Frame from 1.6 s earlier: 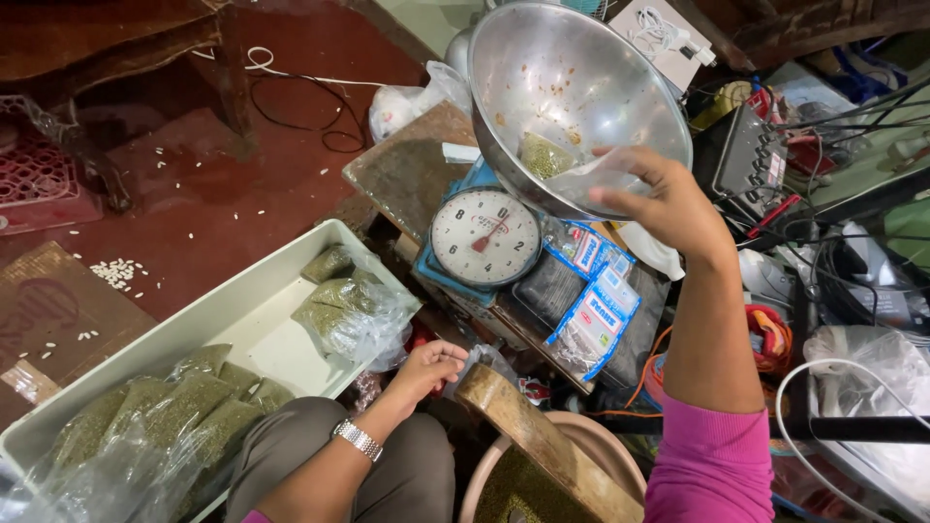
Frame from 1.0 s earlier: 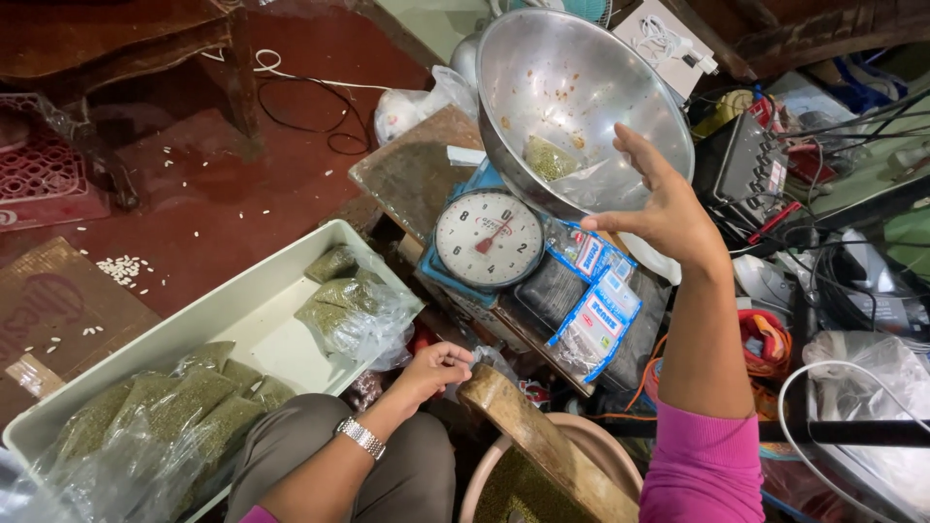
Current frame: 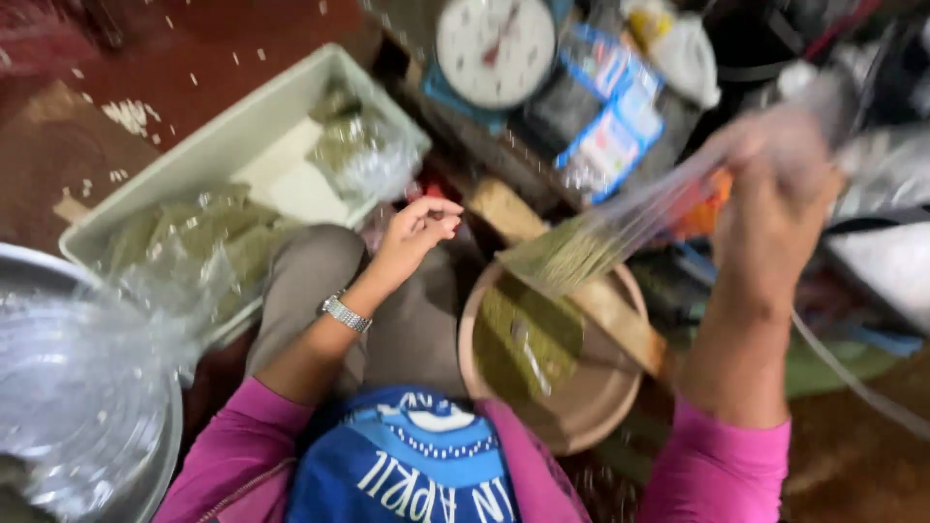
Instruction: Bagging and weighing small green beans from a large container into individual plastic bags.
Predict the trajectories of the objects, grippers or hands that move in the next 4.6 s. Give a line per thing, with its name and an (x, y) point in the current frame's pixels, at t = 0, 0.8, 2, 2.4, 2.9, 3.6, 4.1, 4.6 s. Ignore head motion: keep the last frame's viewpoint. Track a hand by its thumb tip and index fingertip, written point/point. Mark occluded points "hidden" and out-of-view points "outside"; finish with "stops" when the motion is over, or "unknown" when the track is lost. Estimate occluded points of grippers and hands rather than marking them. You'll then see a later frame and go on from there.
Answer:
clear plastic bag of green beans: (574, 257) (543, 345) (518, 333) (509, 336) (526, 340) (560, 341) (559, 338) (564, 352)
left hand: (453, 223)/(459, 213) (534, 307)/(556, 296) (514, 344)/(526, 332) (497, 319)/(515, 322) (503, 338)/(533, 326) (554, 350)/(561, 343) (547, 331)/(561, 324) (555, 345)/(571, 337)
right hand: (749, 137)/(734, 150) (530, 344)/(532, 326) (536, 344)/(538, 340) (492, 359)/(497, 350) (511, 356)/(510, 344) (564, 359)/(554, 346) (558, 367)/(555, 352) (483, 351)/(504, 341)

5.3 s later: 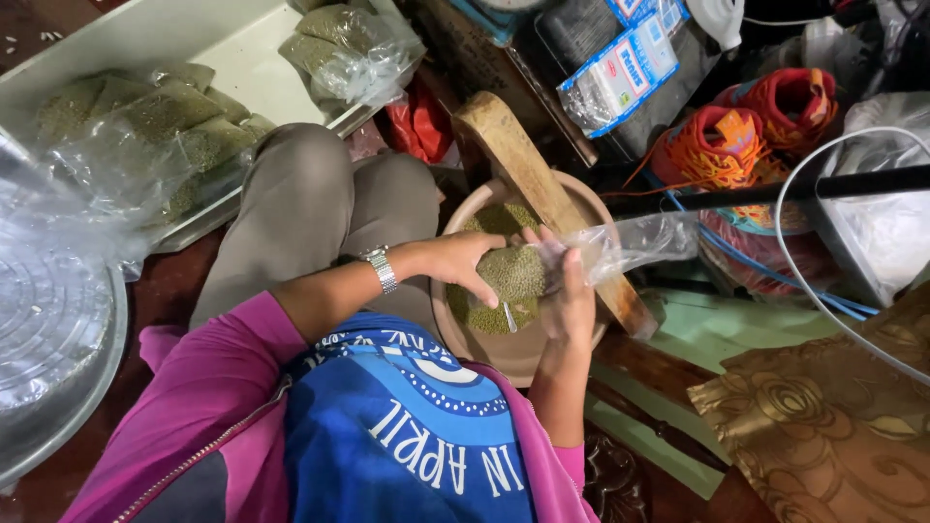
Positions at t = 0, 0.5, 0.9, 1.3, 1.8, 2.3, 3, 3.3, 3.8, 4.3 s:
clear plastic bag of green beans: (520, 270) (481, 259) (479, 248) (399, 231) (141, 53) (23, 78) (118, 17) outside (414, 97) outside
left hand: (500, 319)/(511, 252) (467, 309)/(482, 261) (473, 273)/(492, 272) (398, 226)/(393, 245) (113, 58)/(148, 84) outside/(38, 94) outside outside/(157, 19) (388, 62)/(401, 89) outside
right hand: (580, 252)/(545, 229) (587, 224)/(553, 200) (556, 217)/(509, 190) (607, 231)/(586, 208) (401, 262)/(384, 249) (371, 268)/(354, 254) (357, 262)/(349, 249) (338, 249)/(335, 229) (392, 117)/(381, 98) outside

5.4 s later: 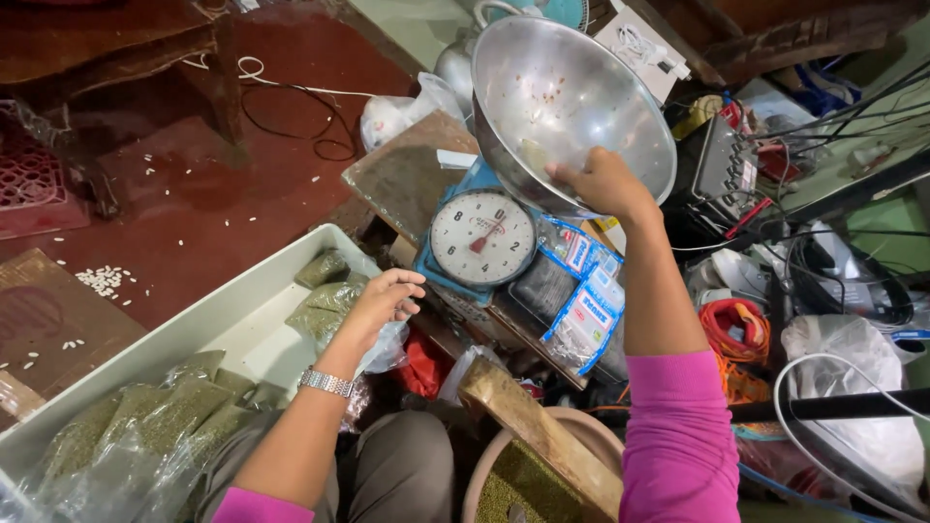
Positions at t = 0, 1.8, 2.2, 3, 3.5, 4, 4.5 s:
clear plastic bag of green beans: (541, 160) hidden (319, 393) (201, 340) (193, 352) (206, 349) (206, 349)
left hand: (410, 287)/(421, 279) (364, 348)/(368, 308) (305, 375)/(320, 358) (178, 312)/(200, 304) (144, 360)/(179, 360) (106, 404)/(117, 392) (295, 322)/(304, 317)

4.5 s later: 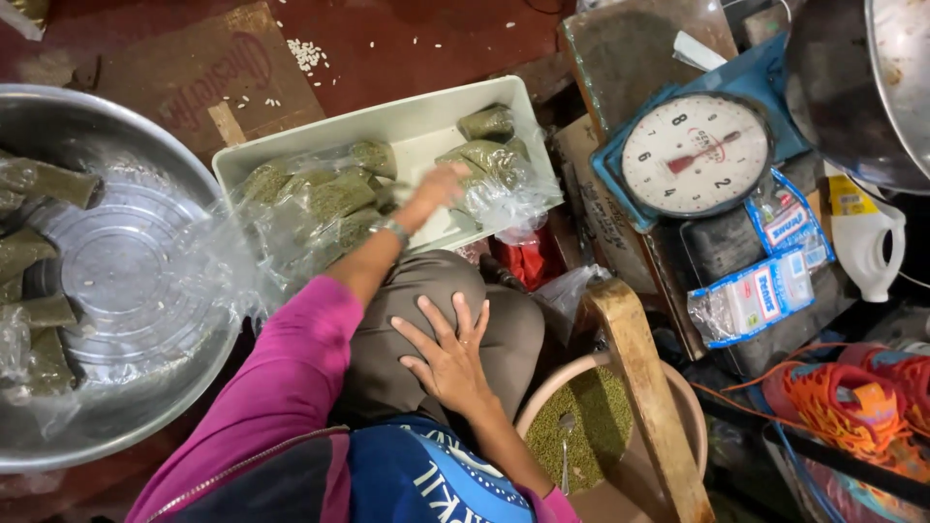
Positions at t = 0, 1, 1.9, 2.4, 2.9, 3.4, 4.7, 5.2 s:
clear plastic bag of green beans: (488, 163) (485, 163) (479, 162) (506, 211) (558, 353) (580, 356) (498, 436) (488, 432)
left hand: (456, 170)/(463, 169) (479, 188)/(477, 189) (460, 152)/(470, 154) (507, 182)/(547, 171) (673, 268)/(723, 183) (569, 383)/(588, 321) (569, 481)/(564, 409) (543, 471)/(530, 432)
right hand: (401, 361)/(394, 322) (428, 361)/(430, 324) (423, 367)/(423, 326) (518, 307)/(565, 271) (607, 270)/(606, 295) (658, 314)/(609, 290) (604, 434)/(573, 397) (582, 420)/(558, 404)

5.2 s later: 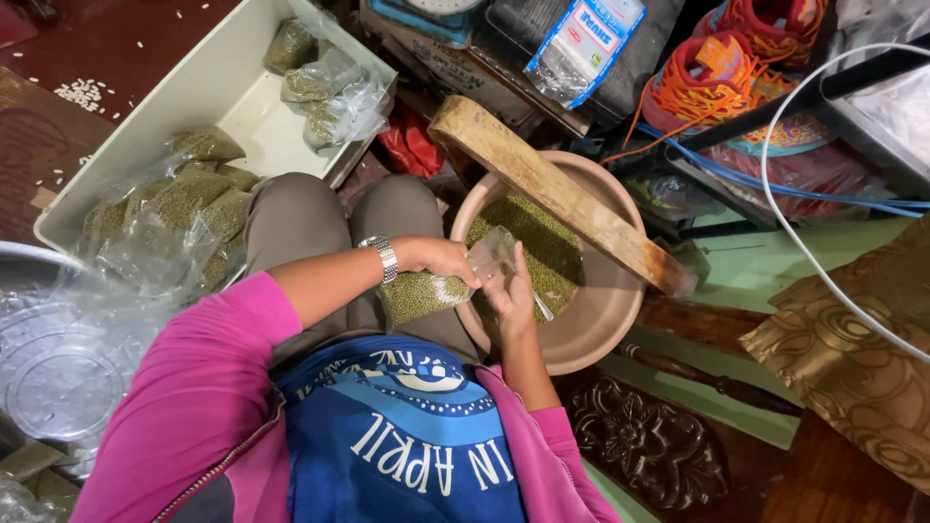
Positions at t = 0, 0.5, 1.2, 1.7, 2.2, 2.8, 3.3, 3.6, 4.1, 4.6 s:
clear plastic bag of green beans: (429, 292) (427, 283) (409, 287) (415, 292) (424, 280) (424, 168) outside outside outside outside
left hand: (486, 291)/(471, 274) (479, 284)/(466, 266) (463, 296)/(450, 285) (466, 292)/(449, 290) (410, 326)/(437, 285) (442, 218)/(440, 148) (410, 128)/(412, 94) (396, 92)/(405, 84) (403, 82)/(416, 86) (413, 90)/(425, 87)
right hand: (516, 239)/(495, 242) (497, 248)/(495, 249) (556, 247)/(522, 243) (544, 234)/(534, 246) (506, 221)/(503, 214) (452, 190)/(491, 65) outside outside outside outside

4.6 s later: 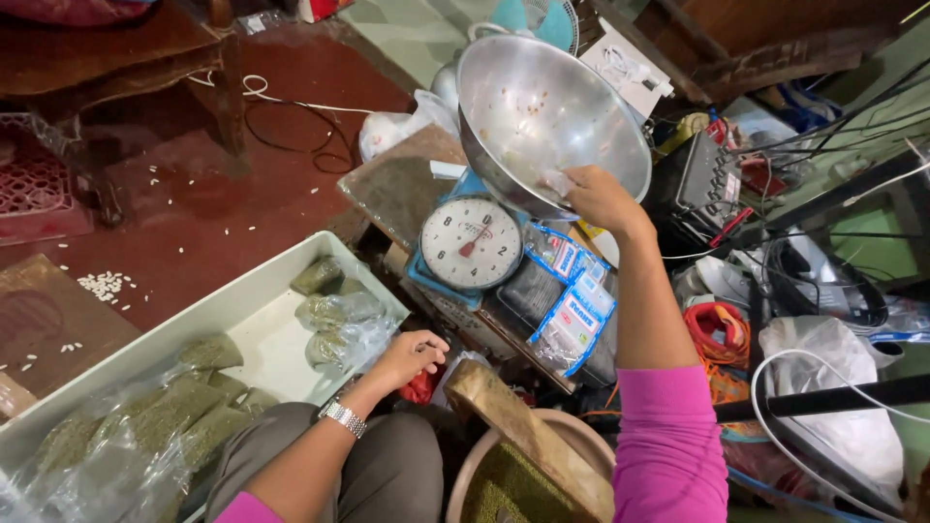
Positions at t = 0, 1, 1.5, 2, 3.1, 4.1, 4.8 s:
clear plastic bag of green beans: (532, 174) (534, 167) (520, 257) (507, 334) (235, 377) (220, 371) (220, 371)
left hand: (437, 353)/(446, 349) (450, 394)/(453, 375) (438, 373)/(439, 360) (372, 315)/(372, 297) (226, 398)/(226, 389) (363, 375)/(356, 376) (345, 343)/(317, 319)
right hand: (556, 187)/(550, 186) (535, 216)/(576, 142) unknown

